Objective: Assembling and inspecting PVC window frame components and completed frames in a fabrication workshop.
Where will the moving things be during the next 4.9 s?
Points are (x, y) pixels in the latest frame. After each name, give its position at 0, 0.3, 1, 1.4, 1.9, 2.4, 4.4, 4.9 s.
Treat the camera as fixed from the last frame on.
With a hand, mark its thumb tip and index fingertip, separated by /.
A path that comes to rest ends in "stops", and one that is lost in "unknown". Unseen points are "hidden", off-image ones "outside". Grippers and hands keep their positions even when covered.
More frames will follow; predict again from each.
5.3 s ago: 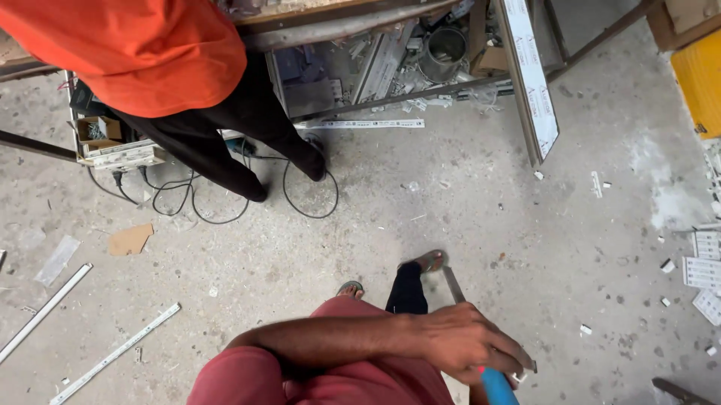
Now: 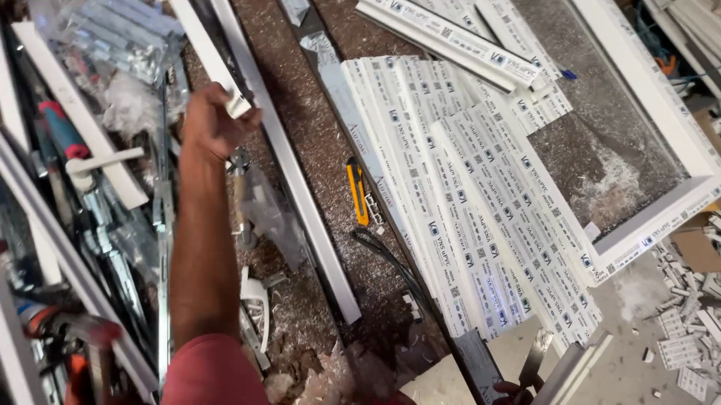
long white mitred PVC strip: (205, 47) (243, 113) (414, 263) (519, 306) outside outside hidden outside
short notched white PVC profile: hidden (564, 376) outside outside outside outside outside hidden
metal file with blue and red handle: hidden (527, 375) outside outside outside outside outside hidden
left hand: (231, 93)/(235, 87) (279, 183)/(275, 176) (423, 348)/(429, 327) outside/(494, 404) outside outside unknown

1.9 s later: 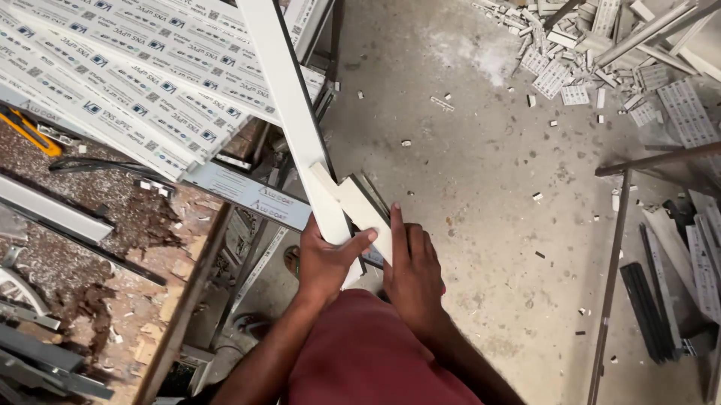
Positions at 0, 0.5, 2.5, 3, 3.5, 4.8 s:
long white mitred PVC strip: (295, 124) (348, 221) hidden outside outside outside
short notched white PVC profile: (360, 214) (432, 288) outside outside outside outside
metal file with blue and red handle: (381, 208) (468, 294) outside outside outside outside
left hand: (372, 234)/(355, 212) (439, 297)/(419, 280) unknown
right hand: (396, 257)/(399, 207) (466, 312)/(452, 269) outside outside outside outside

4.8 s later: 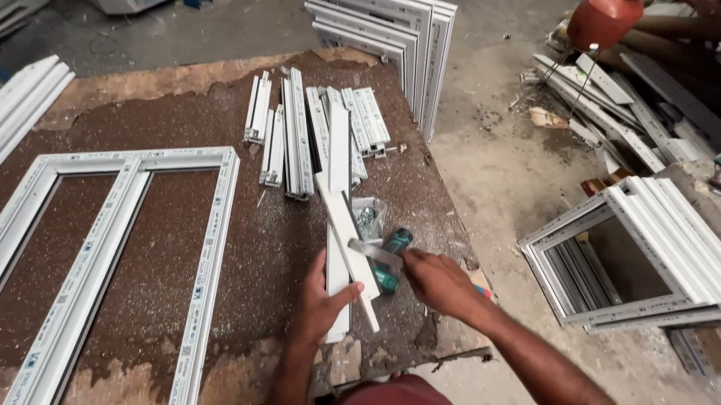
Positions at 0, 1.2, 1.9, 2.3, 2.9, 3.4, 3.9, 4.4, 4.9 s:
long white mitred PVC strip: (338, 219) (337, 174) (311, 137) (299, 125) (345, 144) (333, 159) (339, 174) (328, 188) (329, 184)
short notched white PVC profile: (348, 247) (362, 151) (353, 177) (356, 180) (380, 129) (396, 181) (404, 234) (402, 245) (398, 250)
metal file with blue and red handle: (411, 266) (385, 162) (389, 198) (391, 206) (382, 158) (409, 206) (419, 257) (411, 253) (410, 262)
left hand: (360, 287)/(344, 250) (326, 194)/(327, 183) (349, 175)/(310, 153) (356, 175)/(301, 146) (332, 185)/(330, 162) (320, 202)/(317, 176) (326, 208)/(324, 186) (320, 208)/(312, 185) (323, 212)/(315, 195)
right hand: (408, 270)/(401, 259) (371, 169)/(361, 159) (366, 205)/(366, 185) (364, 212)/(369, 190) (370, 162)/(371, 148) (393, 200)/(392, 204) (402, 243)/(400, 246) (389, 217)/(388, 223) (395, 260)/(393, 260)

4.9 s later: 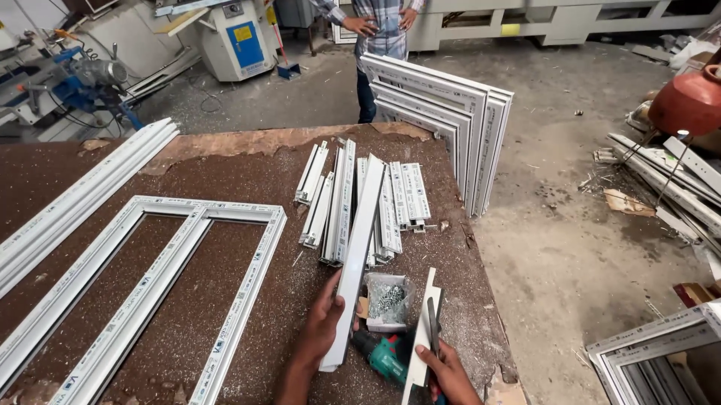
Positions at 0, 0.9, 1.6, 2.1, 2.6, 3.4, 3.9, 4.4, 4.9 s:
long white mitred PVC strip: (355, 262) (352, 152) (349, 173) (349, 190) (298, 348) outside outside outside (526, 374)
short notched white PVC profile: (424, 337) (420, 346) (424, 349) (443, 343) (441, 343) (357, 386) outside outside outside
metal file with blue and red handle: (435, 354) (433, 357) (435, 357) (454, 370) (452, 390) outside outside outside outside
left hand: (341, 293)/(342, 269) (352, 170)/(345, 155) (348, 190)/(340, 176) (355, 251)/(335, 218) (311, 386)/(297, 356) outside outside outside outside/(502, 390)
right hand: (418, 349)/(416, 348) (415, 356)/(414, 356) (418, 357)/(416, 354) (438, 359)/(441, 354) (435, 372)/(438, 370) outside unknown

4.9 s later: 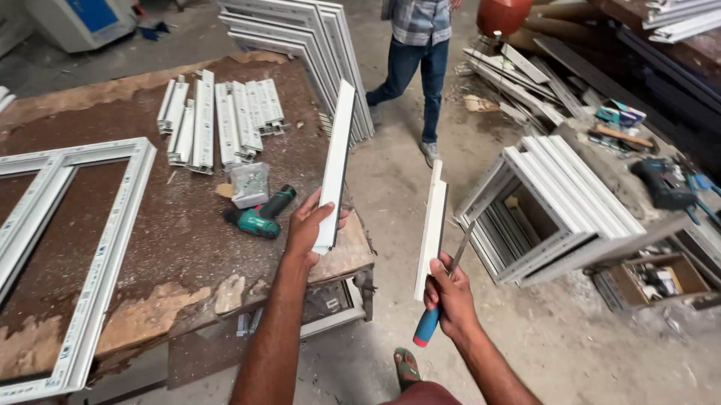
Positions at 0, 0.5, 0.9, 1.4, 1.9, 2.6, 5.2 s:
long white mitred PVC strip: (335, 166) (372, 154) (379, 157) (393, 161) (404, 170) outside outside
short notched white PVC profile: (430, 230) (453, 224) (455, 218) (457, 224) (447, 237) (356, 302) hidden
metal file with blue and red handle: (444, 283) (463, 276) (462, 275) (459, 284) (451, 295) (404, 317) outside
left hand: (332, 206)/(327, 187) (366, 194)/(358, 178) (371, 196)/(363, 180) (384, 201)/(376, 183) (389, 216)/(383, 196) (309, 292)/(312, 280) unknown
right hand: (434, 262)/(429, 254) (453, 255)/(449, 246) (447, 257)/(452, 241) (451, 264)/(448, 246) (445, 276)/(441, 260) (392, 332)/(383, 317) outside

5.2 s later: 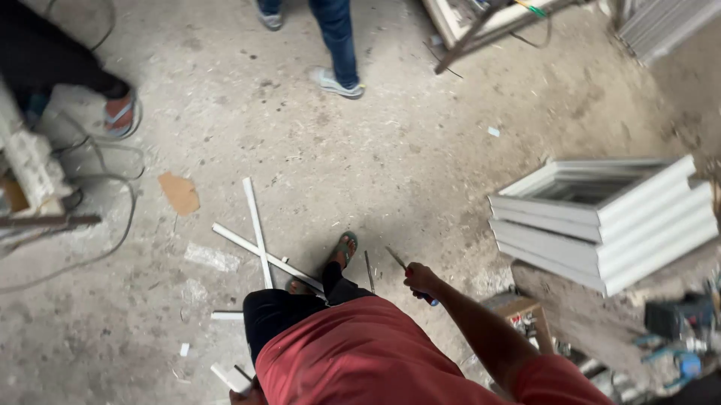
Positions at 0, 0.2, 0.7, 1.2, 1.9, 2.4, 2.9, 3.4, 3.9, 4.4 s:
short notched white PVC profile: hidden (265, 394) outside outside outside outside outside outside outside outside
metal file with blue and red handle: (410, 276) (416, 265) (415, 271) (385, 257) (343, 234) (310, 216) (227, 302) (61, 350) outside outside
right hand: (407, 284)/(408, 279) (406, 270)/(407, 264) (421, 287)/(421, 277) (385, 270)/(384, 259) (416, 267)/(411, 263) (314, 232)/(304, 221) (226, 315)/(224, 307) (64, 362)/(68, 359) outside outside

